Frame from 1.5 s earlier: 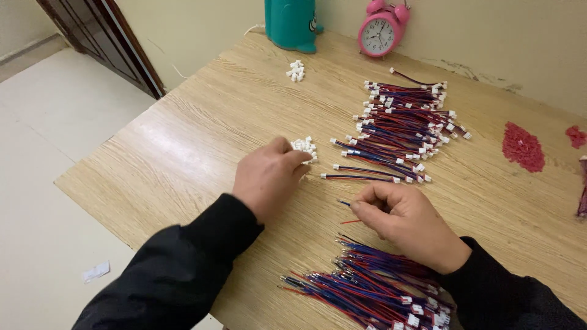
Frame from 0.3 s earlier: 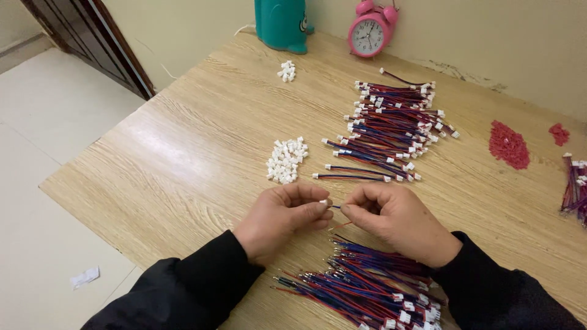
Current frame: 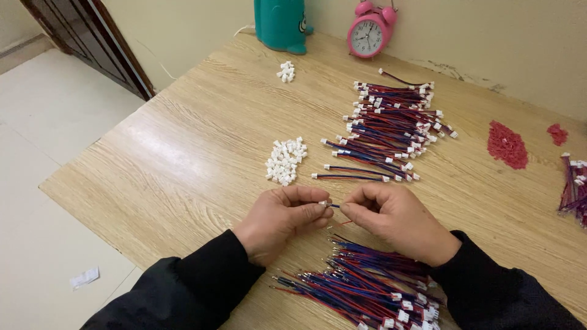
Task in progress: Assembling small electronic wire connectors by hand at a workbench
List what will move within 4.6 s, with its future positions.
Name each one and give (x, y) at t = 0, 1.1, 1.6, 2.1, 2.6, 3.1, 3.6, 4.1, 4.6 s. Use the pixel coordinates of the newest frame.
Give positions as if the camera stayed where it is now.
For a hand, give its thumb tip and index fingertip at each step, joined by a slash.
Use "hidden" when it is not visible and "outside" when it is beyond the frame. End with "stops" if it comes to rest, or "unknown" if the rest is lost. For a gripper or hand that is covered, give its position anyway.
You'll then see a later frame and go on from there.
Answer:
right hand: (344, 211)/(341, 213) (344, 207)/(342, 212) (343, 211)/(344, 215) (343, 206)/(350, 219) (343, 205)/(348, 217) (340, 202)/(337, 206) (341, 204)/(337, 206) (339, 206)/(339, 210) (338, 204)/(328, 194)

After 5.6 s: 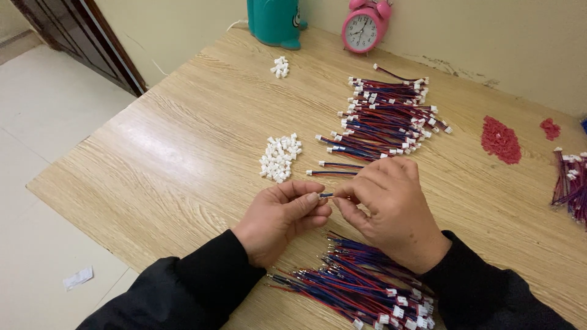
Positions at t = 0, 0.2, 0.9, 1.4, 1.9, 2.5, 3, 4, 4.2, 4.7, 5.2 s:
red and blue wire pair with white plug: (331, 196) (332, 197) (330, 196) (346, 167) (346, 167) (346, 167) (346, 167) hidden hidden hidden hidden
small white connector housing: (318, 196) (319, 197) (314, 177) (311, 163) (311, 163) (311, 163) (311, 163) hidden hidden hidden hidden
red and blue wire pair with white plug: hidden hidden hidden hidden (380, 250) (368, 236) (374, 184) (347, 130) (356, 105) (337, 167) (341, 183)
pile of wires with white plugs at both ends: (382, 123) (382, 123) (382, 123) (382, 123) (382, 123) (382, 123) (382, 123) (388, 110) (394, 94) stops
left hand: (316, 199)/(319, 191) (317, 198)/(320, 191) (320, 198)/(323, 192) (315, 196)/(321, 175) (352, 266)/(354, 254) (331, 255)/(338, 246) (321, 224)/(321, 215) (356, 250)/(358, 216) (355, 228)/(352, 199) (345, 178)/(338, 146) (340, 185)/(344, 193)
right hand: (336, 195)/(340, 198) (338, 193)/(340, 200) (331, 196)/(337, 198) (357, 241)/(368, 235) (400, 251)/(409, 251) (384, 238)/(388, 237) (412, 183)/(402, 186) (369, 144)/(365, 145) (378, 116)/(376, 119) (357, 173)/(358, 167) (345, 190)/(344, 168)

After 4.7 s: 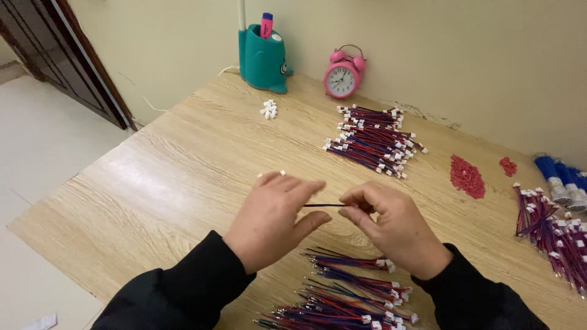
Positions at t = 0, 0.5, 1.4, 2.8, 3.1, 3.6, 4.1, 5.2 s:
red and blue wire pair with white plug: (323, 205) (327, 221) (310, 219) (309, 211) (308, 210) (308, 208) (307, 210) (308, 213)
left hand: (331, 217)/(324, 187) (327, 224)/(330, 230) (302, 222)/(305, 221) (298, 212)/(300, 213) (295, 210)/(300, 213) (297, 209)/(299, 212) (296, 207)/(298, 215) (295, 214)/(299, 220)
right hand: (342, 211)/(343, 205) (331, 228)/(330, 208) (313, 217)/(312, 224) (318, 210)/(317, 219) (318, 208)/(316, 219) (318, 207)/(317, 215) (315, 210)/(314, 219) (313, 212)/(310, 217)

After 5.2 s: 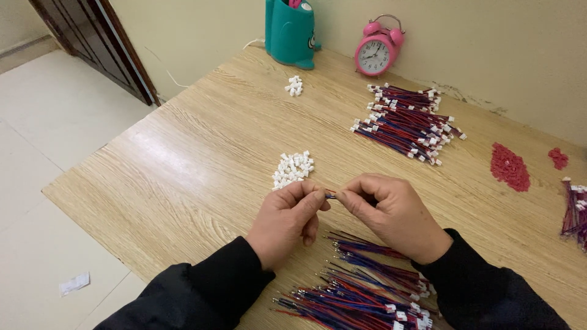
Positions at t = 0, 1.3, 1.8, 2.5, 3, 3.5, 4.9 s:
left hand: (320, 194)/(323, 201) (297, 156)/(298, 151) (315, 155)/(308, 153) (323, 173)/(319, 174) (323, 185)/(324, 185) (320, 189)/(320, 181) (325, 198)/(327, 188)

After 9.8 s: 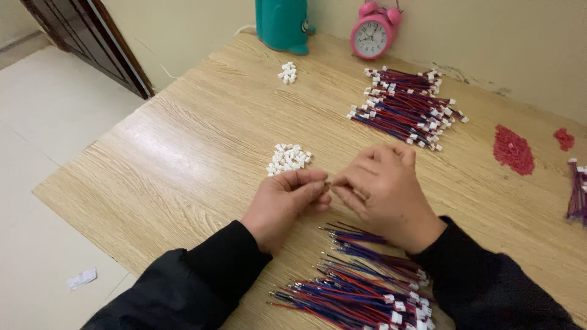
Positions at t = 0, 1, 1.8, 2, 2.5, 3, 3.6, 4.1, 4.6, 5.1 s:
red and blue wire pair with white plug: (331, 184) (367, 159) stops
small white connector housing: (324, 179) (336, 168) stops
red and blue wire pair with white plug: hidden (377, 226) (373, 193) (368, 194) (337, 198) (338, 194) (337, 194) (340, 193) (343, 194) (346, 193)
left hand: (321, 184)/(324, 178) (376, 240)/(378, 218) (335, 202)/(338, 205) (330, 202)/(331, 206) (327, 198)/(330, 199) (326, 196)/(325, 196) (324, 195)/(326, 192) (302, 168)/(300, 162) (311, 158)/(305, 151) (320, 171)/(316, 173)
right hand: (335, 184)/(341, 187) (394, 235)/(401, 234) (414, 177)/(407, 187) (410, 183)/(404, 192) (345, 197)/(346, 204) (348, 191)/(347, 199) (341, 192)/(329, 188) (347, 193)/(342, 196) (348, 194)/(344, 197) (350, 191)/(347, 194)

